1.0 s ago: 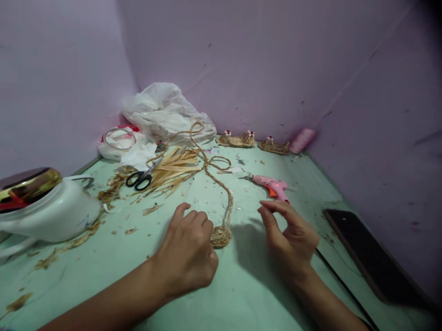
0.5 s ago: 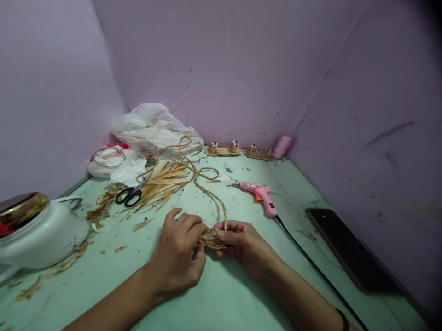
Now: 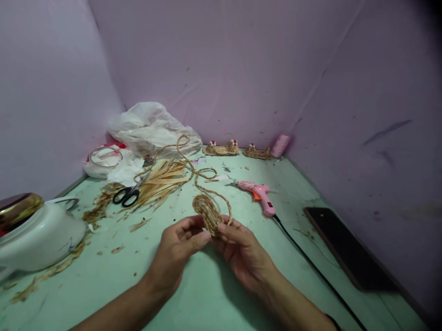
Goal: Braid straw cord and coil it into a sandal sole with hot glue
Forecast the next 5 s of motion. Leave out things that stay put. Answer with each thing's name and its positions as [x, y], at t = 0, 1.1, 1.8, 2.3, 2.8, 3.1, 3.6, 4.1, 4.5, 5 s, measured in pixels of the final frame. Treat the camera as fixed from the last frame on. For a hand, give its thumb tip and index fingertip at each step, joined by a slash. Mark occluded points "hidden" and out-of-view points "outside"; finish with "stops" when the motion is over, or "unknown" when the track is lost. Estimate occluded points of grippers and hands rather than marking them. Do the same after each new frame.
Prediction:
coiled straw sandal sole: [208, 214] [183, 203] [184, 203] [185, 204] [188, 205] [190, 207] [193, 208] [195, 211] [196, 213] [198, 215]
pink hot glue gun: [257, 192] [263, 187] [243, 217] [242, 217] [243, 216] [244, 216] [246, 215] [247, 213] [250, 212] [252, 211]
left hand: [208, 231]/[203, 218] [193, 211]/[186, 213] [194, 211]/[185, 215] [194, 212]/[186, 215] [196, 214]/[189, 216] [196, 215]/[189, 220] [198, 216]/[197, 219] [200, 219]/[201, 220] [201, 221]/[203, 221] [202, 223]/[203, 226]
right hand: [218, 228]/[222, 221] [256, 209]/[252, 199] [240, 234]/[237, 235] [240, 233]/[243, 241] [242, 232]/[249, 242] [242, 230]/[248, 240] [244, 231]/[245, 237] [245, 230]/[252, 241] [246, 229]/[256, 242] [247, 229]/[256, 242]

